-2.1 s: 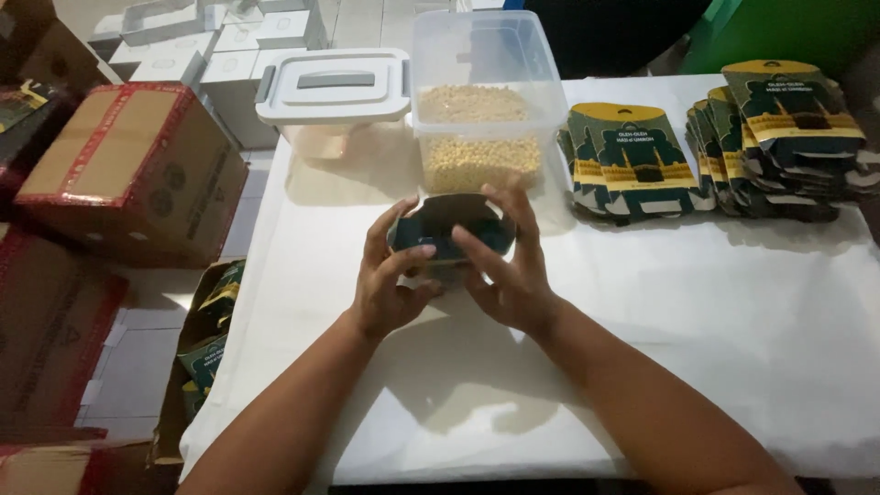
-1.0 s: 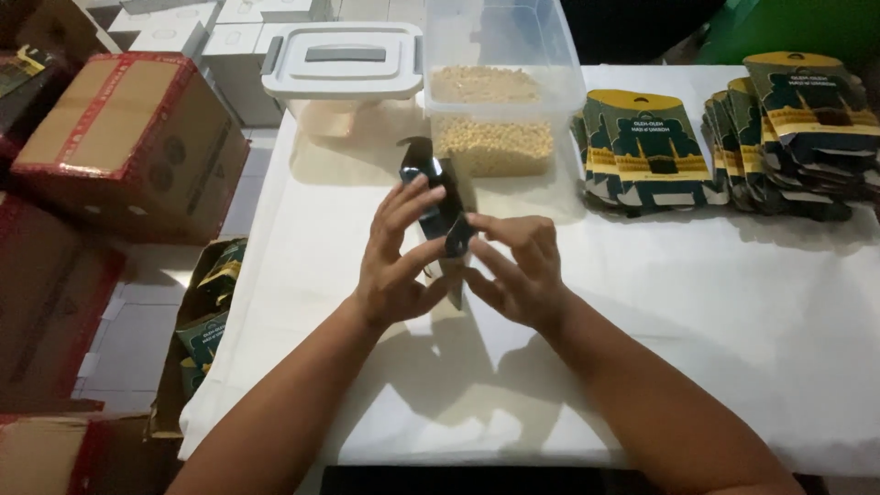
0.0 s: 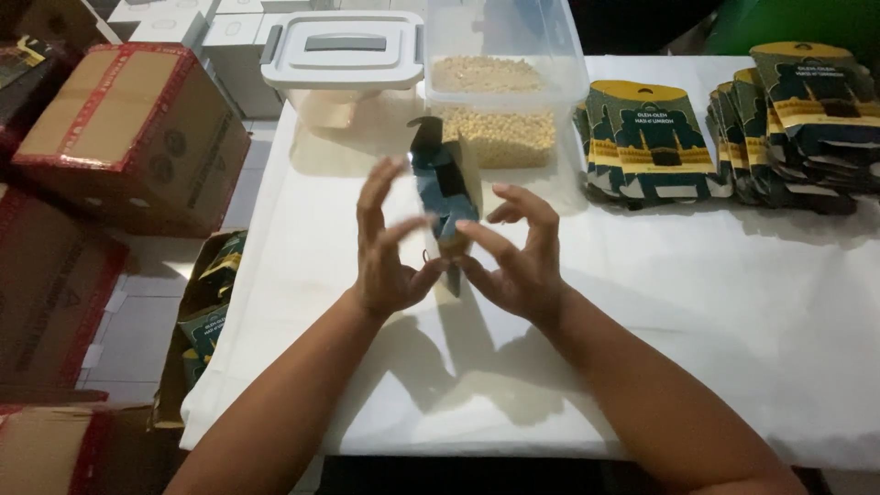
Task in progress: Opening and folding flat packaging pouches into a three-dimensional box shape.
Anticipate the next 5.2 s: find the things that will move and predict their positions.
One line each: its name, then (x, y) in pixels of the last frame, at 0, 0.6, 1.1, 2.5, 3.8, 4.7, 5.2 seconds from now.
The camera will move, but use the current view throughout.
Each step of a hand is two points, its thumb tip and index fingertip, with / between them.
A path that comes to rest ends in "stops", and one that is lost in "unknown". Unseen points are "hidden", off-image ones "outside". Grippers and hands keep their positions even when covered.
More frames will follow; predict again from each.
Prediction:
green and yellow cardboard pouch: (445, 195) (479, 195) (456, 198) (438, 185) (468, 205) (446, 206) (441, 204)
left hand: (444, 264)/(431, 214) (455, 242)/(449, 207) (468, 262)/(460, 235) (425, 208)/(397, 181) (462, 238)/(456, 208) (452, 228)/(455, 210) (454, 226)/(444, 218)
right hand: (452, 251)/(462, 229) (503, 199)/(505, 173) (471, 240)/(460, 234) (472, 269)/(469, 224) (466, 220)/(480, 230) (464, 227)/(470, 206) (457, 233)/(461, 202)

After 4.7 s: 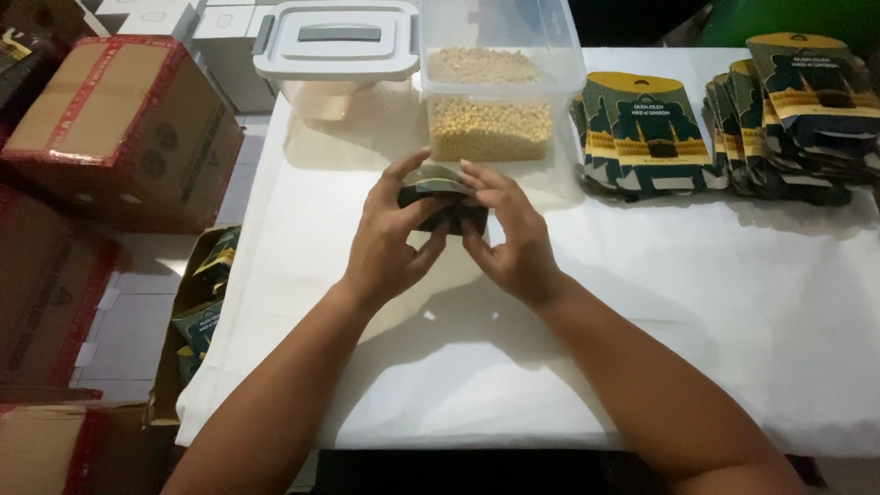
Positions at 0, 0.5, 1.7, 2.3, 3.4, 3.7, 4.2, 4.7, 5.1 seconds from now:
green and yellow cardboard pouch: (443, 199) (437, 197) (435, 196) (457, 226) (458, 197) (451, 190) (449, 211) (459, 210) (437, 144)
left hand: (449, 221)/(452, 203) (451, 220)/(441, 211) (412, 207)/(385, 161) (480, 285)/(457, 221) (478, 266)/(445, 188) (443, 243)/(395, 152) (452, 248)/(428, 196) (446, 227)/(434, 186) (393, 177)/(378, 149)
right hand: (460, 220)/(467, 199) (454, 226)/(457, 195) (446, 250)/(464, 204) (473, 269)/(473, 189) (459, 240)/(492, 158) (461, 223)/(493, 158) (450, 252)/(471, 182) (454, 234)/(489, 187) (484, 186)/(545, 140)

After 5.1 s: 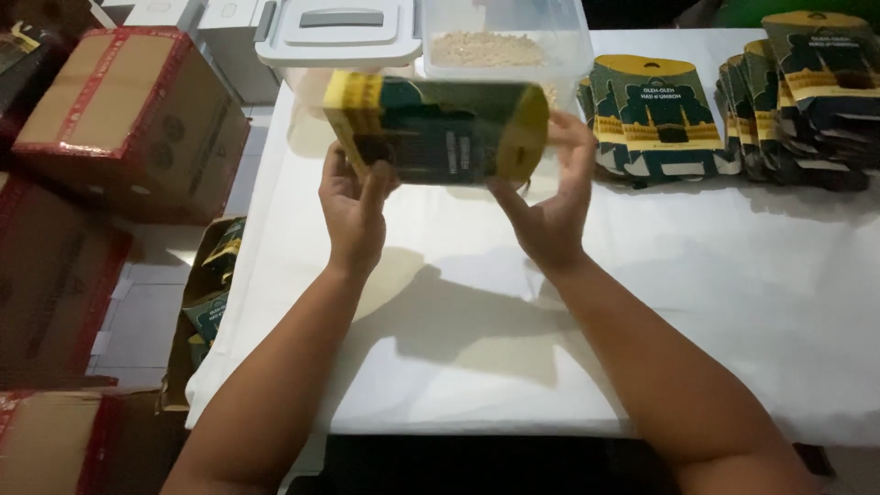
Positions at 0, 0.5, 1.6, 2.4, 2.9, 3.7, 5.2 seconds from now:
green and yellow cardboard pouch: (437, 131) (472, 176) (457, 213) (446, 193) (446, 192) (444, 197) (147, 313)
left hand: (393, 164)/(378, 136) (449, 204)/(414, 139) (472, 247)/(434, 156) (407, 196)/(409, 143) (408, 192)/(399, 159) (410, 187)/(421, 145) (151, 334)/(103, 342)
right hand: (485, 172)/(546, 124) (502, 173)/(517, 131) (491, 245)/(461, 208) (469, 207)/(480, 175) (474, 207)/(499, 157) (416, 238)/(415, 178) (436, 275)/(417, 227)

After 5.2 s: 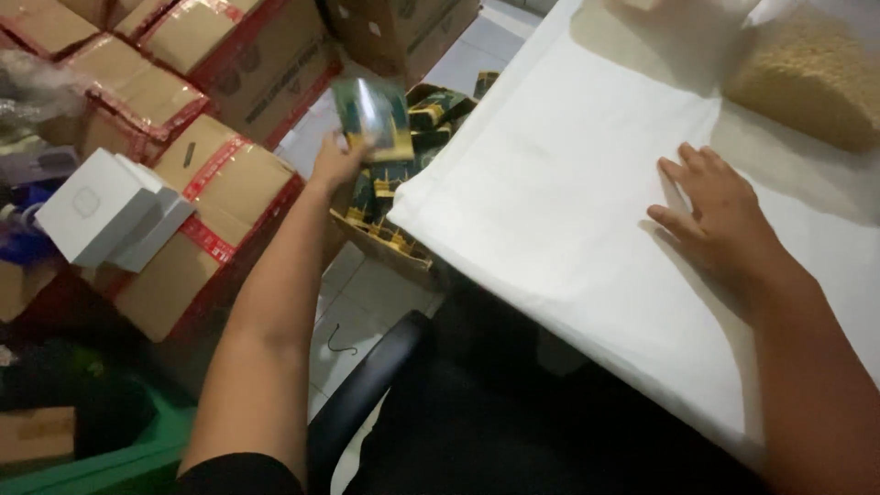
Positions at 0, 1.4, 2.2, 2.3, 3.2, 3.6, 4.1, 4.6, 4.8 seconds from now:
green and yellow cardboard pouch: hidden hidden (807, 146) (836, 100) (850, 91) outside (876, 140) outside outside
left hand: (372, 138)/(334, 127) (750, 190)/(753, 173) (728, 120)/(743, 106) (726, 96)/(737, 82) (765, 177)/(766, 44) (767, 215)/(793, 65) (763, 199)/(791, 148) (771, 167)/(801, 153) (763, 143)/(791, 135)
right hand: (656, 215)/(663, 162) outside (854, 152)/outside outside (810, 187)/outside (814, 180)/outside (801, 196)/(866, 157) (838, 179)/(837, 158) (852, 178)/(856, 166)

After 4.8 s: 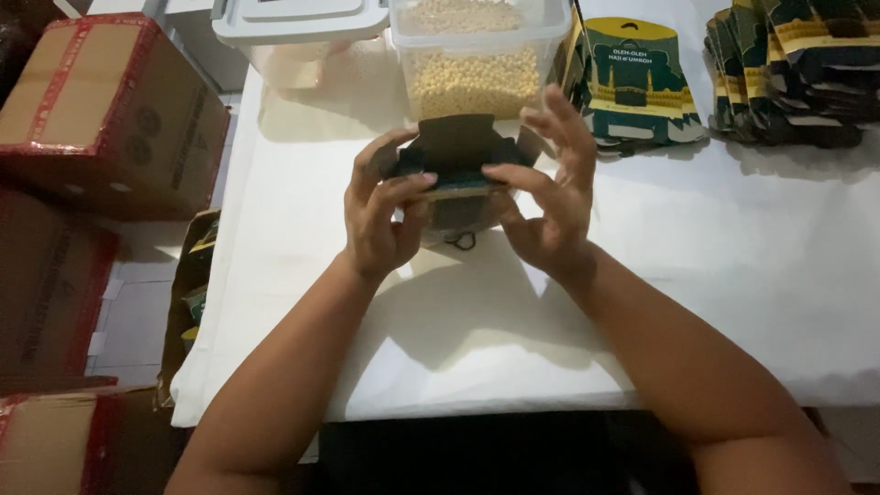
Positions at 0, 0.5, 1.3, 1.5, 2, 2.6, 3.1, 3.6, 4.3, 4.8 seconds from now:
green and yellow cardboard pouch: (457, 172) (450, 171) (466, 156) (456, 157) (466, 158) (452, 160) (497, 142) (468, 148) stops
left hand: (418, 193)/(428, 180) (430, 185)/(421, 136) (470, 228)/(468, 208) (459, 218)/(447, 187) (468, 216)/(462, 216) (429, 199)/(376, 133) (469, 217)/(480, 202) (470, 222)/(475, 214) (465, 209)/(467, 204) (441, 186)/(420, 155)
right hand: (492, 185)/(486, 176) (502, 214)/(508, 178) (458, 237)/(480, 205) (469, 222)/(473, 194) (466, 214)/(470, 204) (468, 220)/(512, 186) (497, 190)/(490, 183) (485, 202)/(489, 198) (469, 211)/(469, 198) (484, 228)/(495, 162)

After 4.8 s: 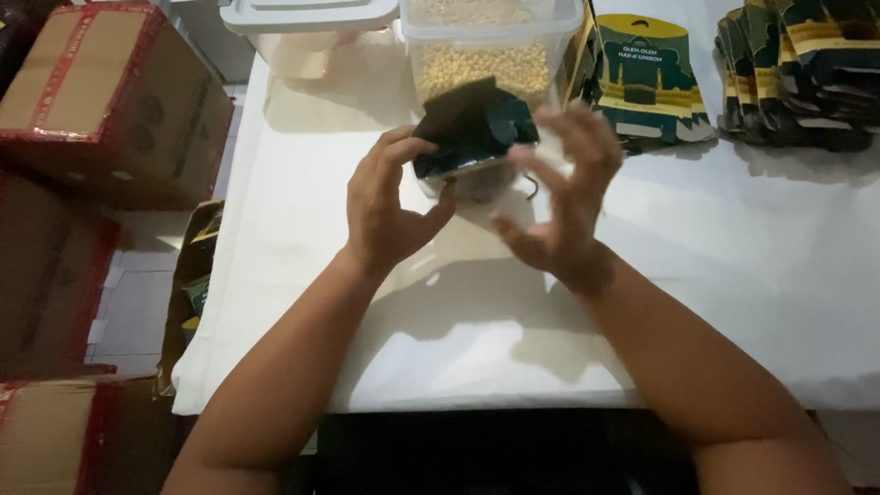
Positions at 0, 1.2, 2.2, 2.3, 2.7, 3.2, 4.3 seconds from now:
green and yellow cardboard pouch: (474, 140) (487, 154) (465, 157) (466, 156) (453, 153) (457, 143) (477, 187)
left hand: (449, 178)/(430, 145) (477, 197)/(472, 159) (465, 181)/(465, 170) (465, 183)/(464, 175) (471, 191)/(456, 181) (452, 175)/(427, 136) (494, 252)/(472, 176)
right hand: (491, 220)/(505, 154) (480, 179)/(492, 176) (483, 182)/(486, 167) (483, 180)/(488, 171) (473, 184)/(473, 162) (497, 165)/(498, 134) (501, 262)/(494, 184)

